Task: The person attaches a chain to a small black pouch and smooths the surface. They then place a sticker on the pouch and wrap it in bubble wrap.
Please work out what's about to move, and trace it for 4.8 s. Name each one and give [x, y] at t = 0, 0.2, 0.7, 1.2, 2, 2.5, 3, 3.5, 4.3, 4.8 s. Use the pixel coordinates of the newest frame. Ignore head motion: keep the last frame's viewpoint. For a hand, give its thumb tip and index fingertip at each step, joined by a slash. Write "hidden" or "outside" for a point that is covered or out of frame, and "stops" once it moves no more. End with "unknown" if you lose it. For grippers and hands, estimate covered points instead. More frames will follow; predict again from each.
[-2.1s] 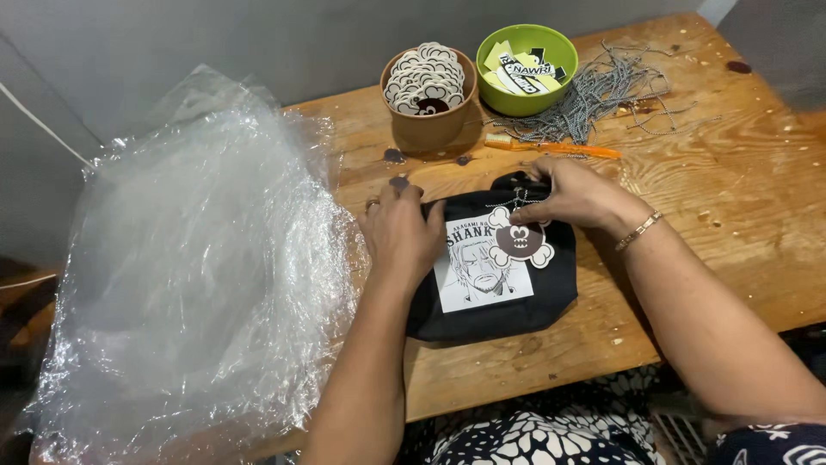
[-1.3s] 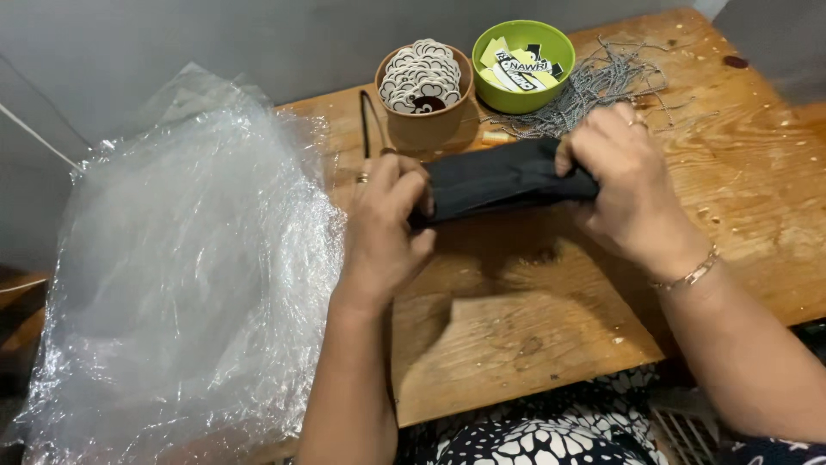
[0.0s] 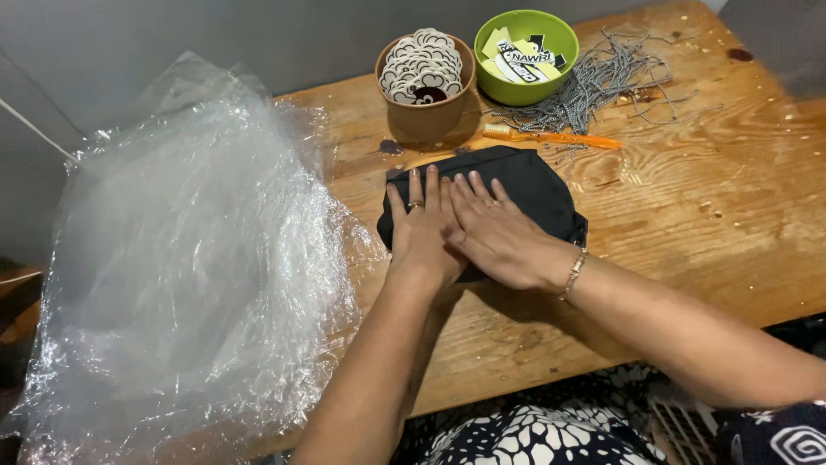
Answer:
black pouch with white printed patch: [483, 213] [477, 219] [474, 218] [478, 213] [470, 198] [494, 181] [489, 248] [488, 257] [486, 263] [492, 271]
skull and crossbones tag on chain: hidden hidden hidden hidden hidden [529, 231] [535, 240] [533, 242] [527, 244] [533, 251]
left hand: [464, 225]/[448, 181] [463, 217]/[443, 183] [461, 218]/[445, 184] [502, 298]/[471, 210] [475, 273]/[456, 217] [443, 232]/[448, 162] [485, 197]/[470, 176] [495, 193]/[491, 187] [491, 187]/[484, 168] [479, 198]/[450, 202]
right hand: [438, 232]/[449, 192] [474, 204]/[482, 168] [479, 203]/[492, 165] [542, 282]/[534, 197] [560, 197]/[542, 186] [572, 191]/[585, 107] [542, 199]/[558, 132] [520, 160]/[512, 158] [496, 191]/[482, 182] [493, 185]/[488, 181]

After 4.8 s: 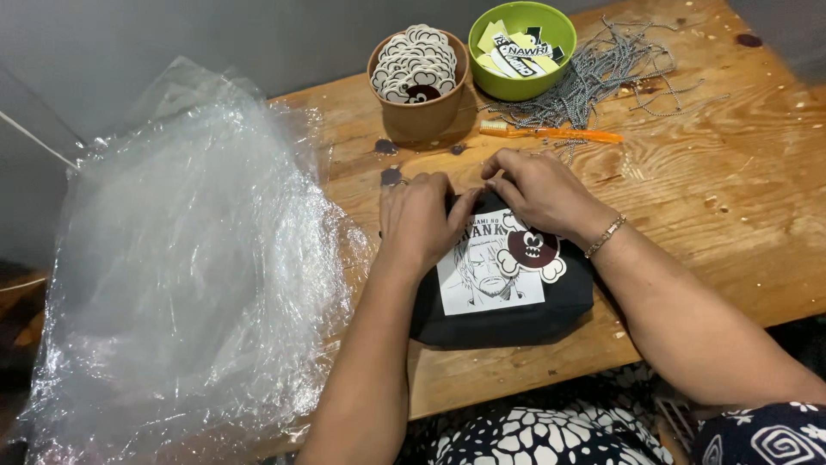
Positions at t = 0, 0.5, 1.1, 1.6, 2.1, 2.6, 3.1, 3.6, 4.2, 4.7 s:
black pouch with white printed patch: [490, 269] [489, 260] [500, 273] [500, 269] [486, 257] [483, 254] [482, 250] [503, 257] [513, 233] [525, 228]
skull and crossbones tag on chain: [532, 248] [532, 243] [543, 250] [540, 246] hidden hidden hidden [546, 255] [564, 242] [576, 232]
left hand: [475, 195]/[446, 199] [470, 187]/[440, 195] [482, 209]/[475, 212] [462, 199]/[444, 207] [471, 213]/[462, 173] [480, 219]/[463, 180] [450, 204]/[426, 177] [451, 185]/[447, 153] [432, 182]/[439, 174] [433, 210]/[439, 194]
right hand: [490, 181]/[486, 177] [493, 204]/[486, 175] [490, 213]/[482, 194] [495, 191]/[496, 183] [479, 183]/[488, 156] [474, 202]/[481, 158] [471, 201]/[475, 163] [473, 206]/[472, 187] [508, 172]/[507, 168] [524, 158]/[520, 159]

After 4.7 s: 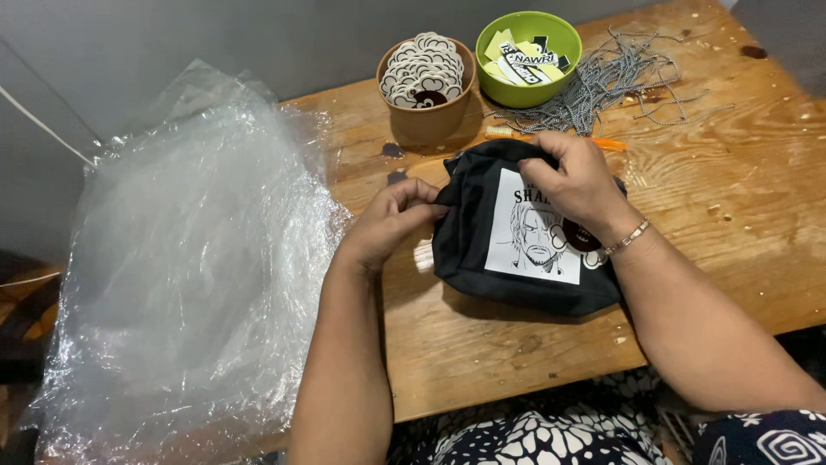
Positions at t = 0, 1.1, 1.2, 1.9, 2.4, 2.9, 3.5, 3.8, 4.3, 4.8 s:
black pouch with white printed patch: [529, 232] [522, 250] [521, 254] [515, 259] [497, 264] [496, 257] [496, 256] [494, 254] [494, 251] [486, 227]
skull and crossbones tag on chain: [580, 238] [566, 254] [566, 257] [564, 255] [544, 263] [542, 254] [540, 241] [539, 236] [556, 220] [542, 205]
left hand: [438, 213]/[445, 198] [467, 195]/[465, 192] [485, 207]/[473, 199] [460, 203]/[441, 199] [436, 224]/[408, 170] [495, 238]/[476, 190] [496, 239]/[472, 194] [495, 234]/[471, 193] [484, 229]/[470, 190] [470, 217]/[444, 175]
right hand: [529, 164]/[525, 165] [495, 185]/[498, 180] [494, 192]/[498, 184] [481, 211]/[482, 193] [458, 221]/[463, 176] [480, 250]/[506, 185] [489, 253]/[506, 193] [558, 209]/[539, 173] [484, 299]/[499, 228] [481, 285]/[480, 221]

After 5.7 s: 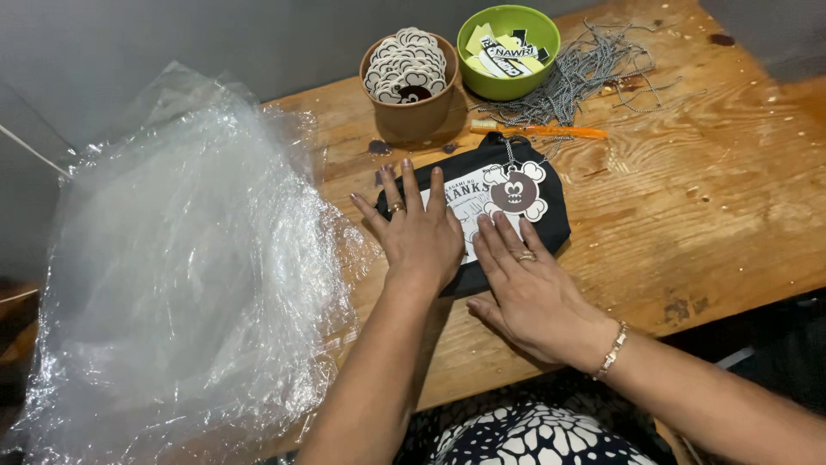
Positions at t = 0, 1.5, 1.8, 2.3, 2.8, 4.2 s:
skull and crossbones tag on chain: [515, 192] [508, 192] [530, 178] [528, 184] stops
left hand: [448, 210]/[433, 174] [461, 213]/[442, 174] [471, 208]/[454, 170] [478, 192]/[457, 173] [485, 191]/[449, 170] [418, 177]/[434, 164]
right hand: [466, 307]/[472, 241] [490, 201]/[489, 150] [481, 218]/[472, 178] [478, 228]/[466, 199] [482, 232]/[464, 179] [439, 285]/[439, 215]

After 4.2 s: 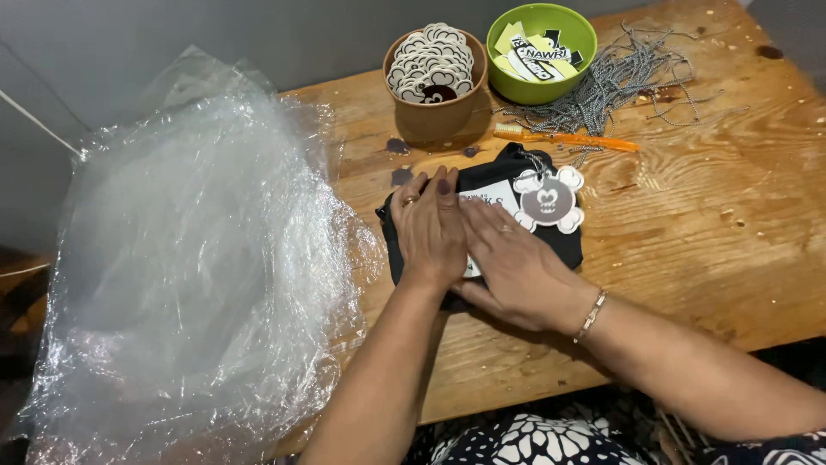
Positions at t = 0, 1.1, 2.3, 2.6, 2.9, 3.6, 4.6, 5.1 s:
skull and crossbones tag on chain: [549, 200] [549, 200] [549, 200] [549, 200] [549, 200] [573, 204] [568, 208] [539, 206]
left hand: [440, 186]/[455, 170] [453, 180]/[453, 171] [455, 180]/[450, 157] [472, 184]/[460, 165] [476, 183]/[462, 165] [488, 204]/[470, 169] [480, 183]/[462, 160] [500, 216]/[474, 177]
right hand: [454, 296]/[458, 223] [452, 310]/[438, 252] [463, 262]/[464, 206] [460, 289]/[469, 236] [451, 301]/[463, 263] [497, 209]/[502, 199] [465, 288]/[481, 244] [527, 200]/[537, 183]

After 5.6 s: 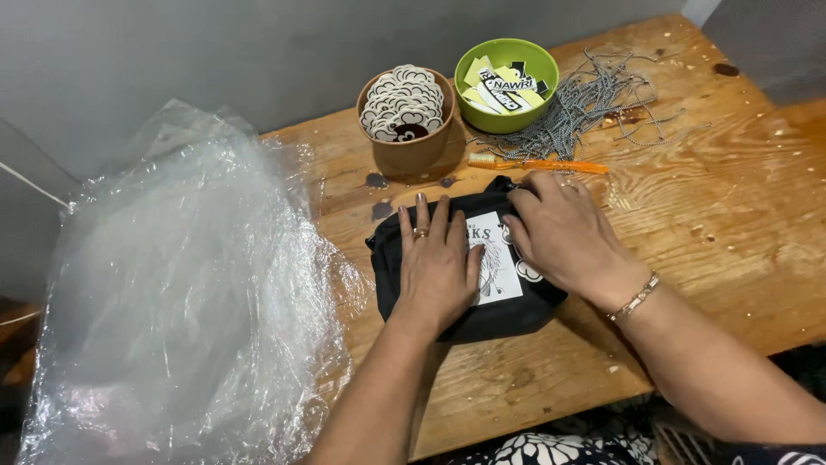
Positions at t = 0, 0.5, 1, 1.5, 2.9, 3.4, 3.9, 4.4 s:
NAWRI logo sticker: [512, 85] [502, 82] [497, 96] [491, 93] [464, 238] [466, 254] [465, 263] [460, 285]
left hand: [482, 246]/[460, 214] [482, 250]/[464, 214] [482, 250]/[463, 215] [483, 248]/[463, 215] [453, 248]/[459, 224] [446, 267]/[449, 238] [445, 279]/[448, 250] [438, 297]/[448, 279]
right hand: [508, 222]/[512, 202] [508, 118]/[509, 132] [492, 101]/[491, 100] [495, 92]/[493, 98] [487, 229]/[485, 225] [494, 245]/[488, 232] [501, 252]/[494, 241] [486, 279]/[484, 273]

